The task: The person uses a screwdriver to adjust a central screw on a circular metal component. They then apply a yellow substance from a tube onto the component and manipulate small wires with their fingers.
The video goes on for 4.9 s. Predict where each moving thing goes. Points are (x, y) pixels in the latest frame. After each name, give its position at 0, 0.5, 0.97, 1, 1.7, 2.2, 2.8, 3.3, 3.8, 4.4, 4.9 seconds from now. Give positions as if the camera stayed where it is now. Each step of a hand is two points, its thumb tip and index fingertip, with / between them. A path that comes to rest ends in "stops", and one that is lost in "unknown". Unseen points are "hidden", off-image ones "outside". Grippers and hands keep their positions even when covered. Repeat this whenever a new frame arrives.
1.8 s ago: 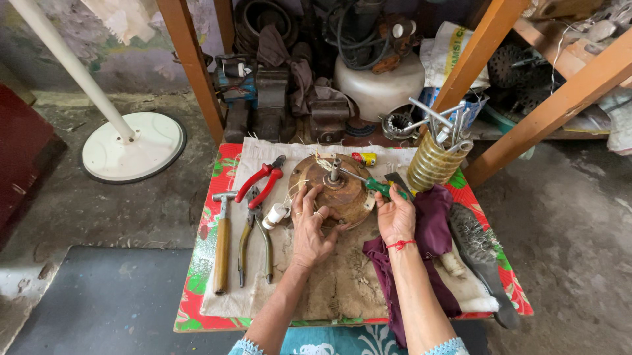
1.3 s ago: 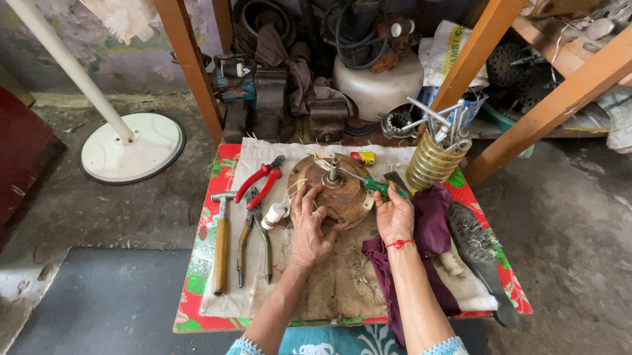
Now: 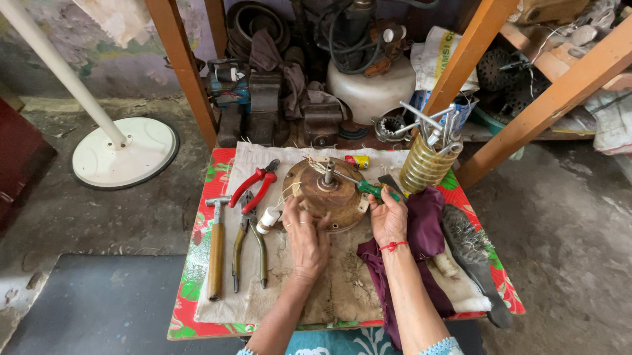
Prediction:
left hand: (325, 215)/(314, 207) (281, 223)/(278, 225) (251, 218)/(255, 220) (250, 217)/(254, 220) (245, 217)/(246, 221) (252, 213)/(251, 211) (251, 220)/(248, 213) (311, 199)/(302, 190) (304, 182)/(284, 179) (316, 205)/(291, 189) (306, 202)/(286, 184)
right hand: (386, 190)/(388, 187) (387, 189)/(388, 187) (386, 190)/(388, 187) (386, 190)/(388, 187) (384, 190)/(387, 186) (387, 189)/(389, 186) (394, 189)/(391, 187) (400, 191)/(393, 187) stops

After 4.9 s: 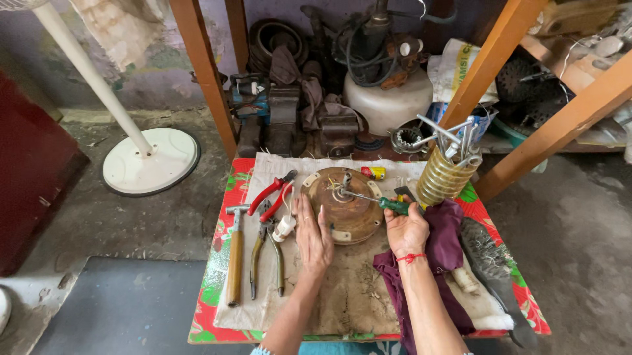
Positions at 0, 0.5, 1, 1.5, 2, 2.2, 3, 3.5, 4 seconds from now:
green-handled screwdriver: (384, 202) (383, 202) (384, 202) (383, 203) (385, 203) (384, 203) (387, 203) (365, 206) (359, 210)
white cylindrical capacitor with wires: (283, 228) (283, 226) (282, 230) (271, 226) (262, 225) stops
left hand: (321, 211)/(302, 193) (313, 205)/(290, 187) (311, 211)/(303, 193) (311, 214)/(302, 202) (314, 222)/(298, 203) (346, 228)/(305, 199) (364, 251)/(330, 196) (357, 239)/(330, 199) unknown
right hand: (418, 202)/(405, 197) (417, 200)/(404, 196) (418, 200)/(406, 196) (418, 201)/(406, 197) (419, 201)/(407, 196) (419, 201)/(406, 196) (420, 190)/(418, 185) (372, 181)/(376, 168) (362, 187)/(367, 174)

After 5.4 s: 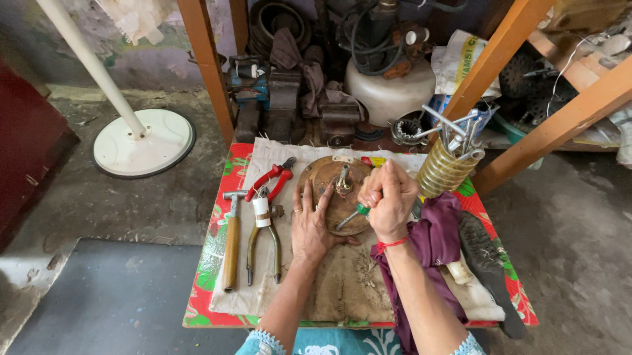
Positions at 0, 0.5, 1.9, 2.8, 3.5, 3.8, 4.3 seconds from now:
left hand: (354, 245)/(329, 183) (353, 244)/(330, 182) (354, 193)/(343, 157) (348, 183)/(339, 158) (351, 184)/(343, 161) (350, 187)/(343, 159) (356, 183)/(338, 161)
right hand: (392, 164)/(382, 193) (384, 157)/(377, 190) (384, 164)/(377, 193) (374, 168)/(370, 197) (365, 172)/(365, 200) (374, 167)/(370, 196) (393, 162)/(384, 189)

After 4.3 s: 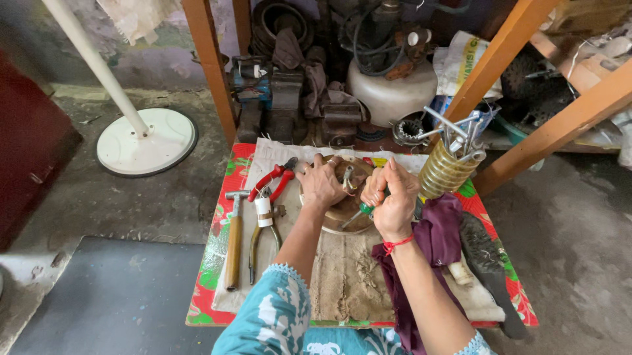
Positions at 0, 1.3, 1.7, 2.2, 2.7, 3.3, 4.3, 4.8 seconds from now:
green-handled screwdriver: (366, 207) (356, 216) (356, 215) (356, 213) (357, 197) (357, 193) (363, 205) (367, 200)
left hand: (356, 184)/(338, 161) (350, 190)/(341, 164) (350, 189)/(339, 165) (349, 185)/(340, 166) (339, 175)/(327, 157) (350, 169)/(337, 164) (347, 190)/(334, 160) (349, 189)/(332, 161)
right hand: (394, 163)/(385, 190) (380, 174)/(365, 204) (378, 174)/(365, 204) (365, 171)/(377, 201) (338, 163)/(363, 166) (345, 173)/(373, 165) (361, 198)/(367, 187) (353, 172)/(387, 171)

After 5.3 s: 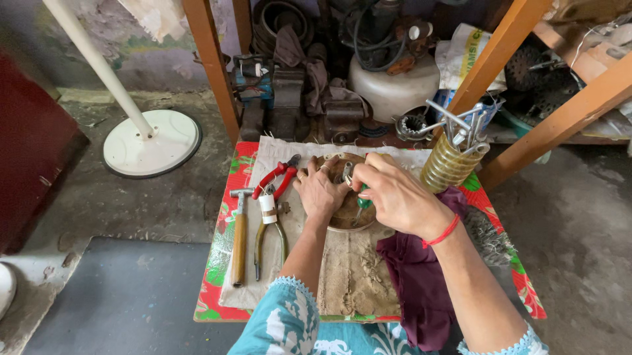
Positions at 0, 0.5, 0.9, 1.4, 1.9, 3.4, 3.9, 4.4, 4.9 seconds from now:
right hand: (367, 197)/(364, 186) (350, 174)/(381, 157) (355, 178)/(380, 172) (360, 192)/(364, 181) (346, 185)/(375, 159) (345, 182)/(377, 157) (357, 190)/(367, 176) (346, 189)/(370, 154) (369, 190)/(368, 175)

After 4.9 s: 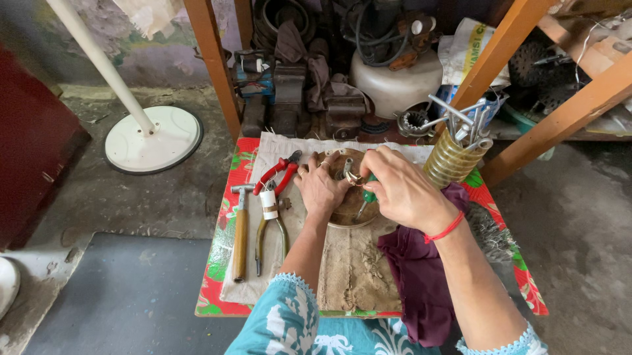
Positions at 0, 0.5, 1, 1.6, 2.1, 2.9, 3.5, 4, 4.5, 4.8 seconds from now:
green-handled screwdriver: (369, 195) (375, 194) (364, 195) (369, 195) (370, 192) (369, 195) (361, 196) (362, 193) (357, 194) (396, 185)
right hand: (371, 186)/(370, 171) (361, 167)/(391, 161) (366, 188)/(362, 165) (360, 175)/(375, 168) (349, 185)/(380, 159) (347, 178)/(383, 162) (361, 187)/(358, 164) (343, 176)/(370, 160) (352, 186)/(349, 159) (424, 168)/(428, 159)

